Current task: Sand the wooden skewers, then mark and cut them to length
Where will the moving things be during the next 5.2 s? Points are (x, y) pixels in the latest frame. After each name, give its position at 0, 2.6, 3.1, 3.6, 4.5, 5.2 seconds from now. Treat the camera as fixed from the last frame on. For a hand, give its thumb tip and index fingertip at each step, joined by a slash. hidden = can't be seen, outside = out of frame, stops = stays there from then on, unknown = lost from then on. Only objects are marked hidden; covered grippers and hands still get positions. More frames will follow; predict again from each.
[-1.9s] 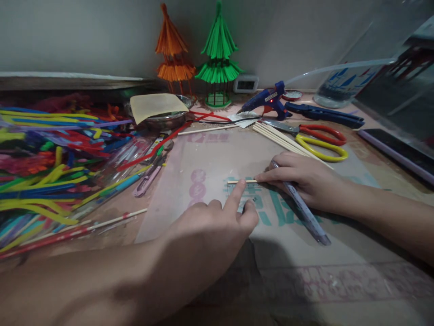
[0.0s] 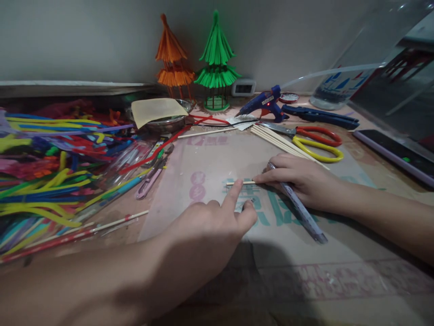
purple pen: (300, 206) (336, 174) (336, 176) (335, 175) stops
right hand: (266, 185)/(254, 184) (273, 174)/(290, 179) (273, 175)/(286, 180) (272, 174)/(288, 179) (273, 168)/(291, 174) (273, 170)/(291, 176)

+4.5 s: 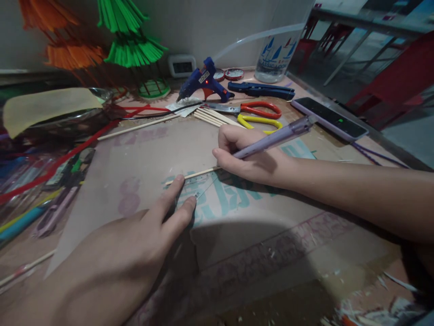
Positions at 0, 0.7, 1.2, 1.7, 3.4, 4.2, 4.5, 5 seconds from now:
purple pen: (267, 142) (267, 145) (266, 145) (265, 145) (273, 122) (285, 140) (293, 152) (305, 136)
wooden skewer: (202, 172) (202, 172) (202, 172) (202, 172) (147, 122) hidden hidden hidden
wooden skewer: hidden hidden hidden hidden hidden hidden (220, 123) (196, 127)
left hand: (150, 228)/(191, 194) (151, 228)/(193, 197) (151, 228)/(195, 195) (149, 226)/(194, 194) (107, 137)/(114, 147) (157, 151)/(161, 149) (213, 194)/(224, 189) (170, 156)/(177, 167)
right hand: (213, 154)/(229, 156) (212, 156)/(230, 158) (214, 157)/(229, 160) (213, 159)/(230, 160) (236, 109)/(236, 116) unknown

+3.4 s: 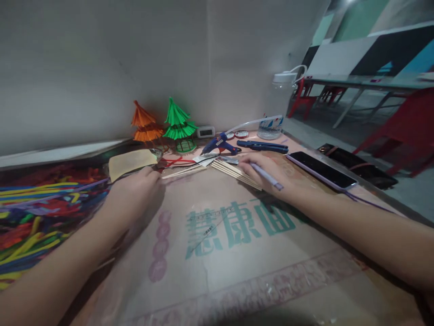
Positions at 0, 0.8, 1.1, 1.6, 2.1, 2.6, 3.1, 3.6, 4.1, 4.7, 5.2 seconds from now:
purple pen: (265, 176) (266, 192) (266, 202) (276, 192) (250, 216) (248, 214) (250, 216) (247, 217) stops
wooden skewer: hidden hidden (226, 181) (212, 180) (220, 207) (217, 207) (217, 207) (213, 208) stops
left hand: (157, 183)/(158, 188) (186, 194)/(187, 191) (220, 226)/(229, 224) (194, 197)/(197, 205) (198, 216)/(201, 217) (194, 249)/(214, 228) (187, 253)/(212, 227) (193, 254)/(212, 225) (192, 254)/(211, 226) (192, 252)/(211, 227) (189, 255)/(211, 228)

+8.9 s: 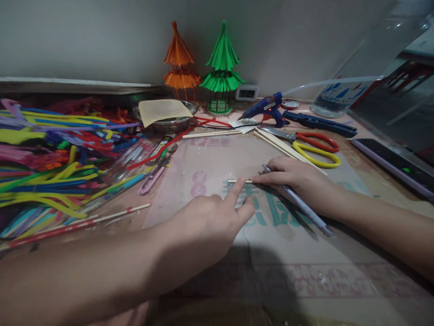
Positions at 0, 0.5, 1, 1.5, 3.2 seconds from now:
purple pen: (298, 201) (298, 201) (299, 202) (299, 201) (344, 174)
left hand: (222, 221)/(245, 204) (225, 223)/(245, 204) (225, 223)/(246, 203) (222, 221)/(244, 205) (211, 221)/(240, 203)
right hand: (264, 184)/(249, 183) (264, 185)/(250, 183) (264, 185)/(249, 184) (264, 184)/(250, 183) (278, 171)/(295, 177)

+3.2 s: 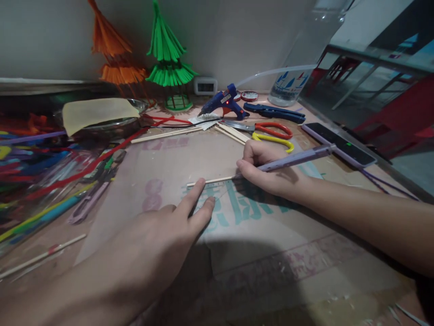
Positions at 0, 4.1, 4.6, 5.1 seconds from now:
purple pen: (290, 160) (285, 169) stops

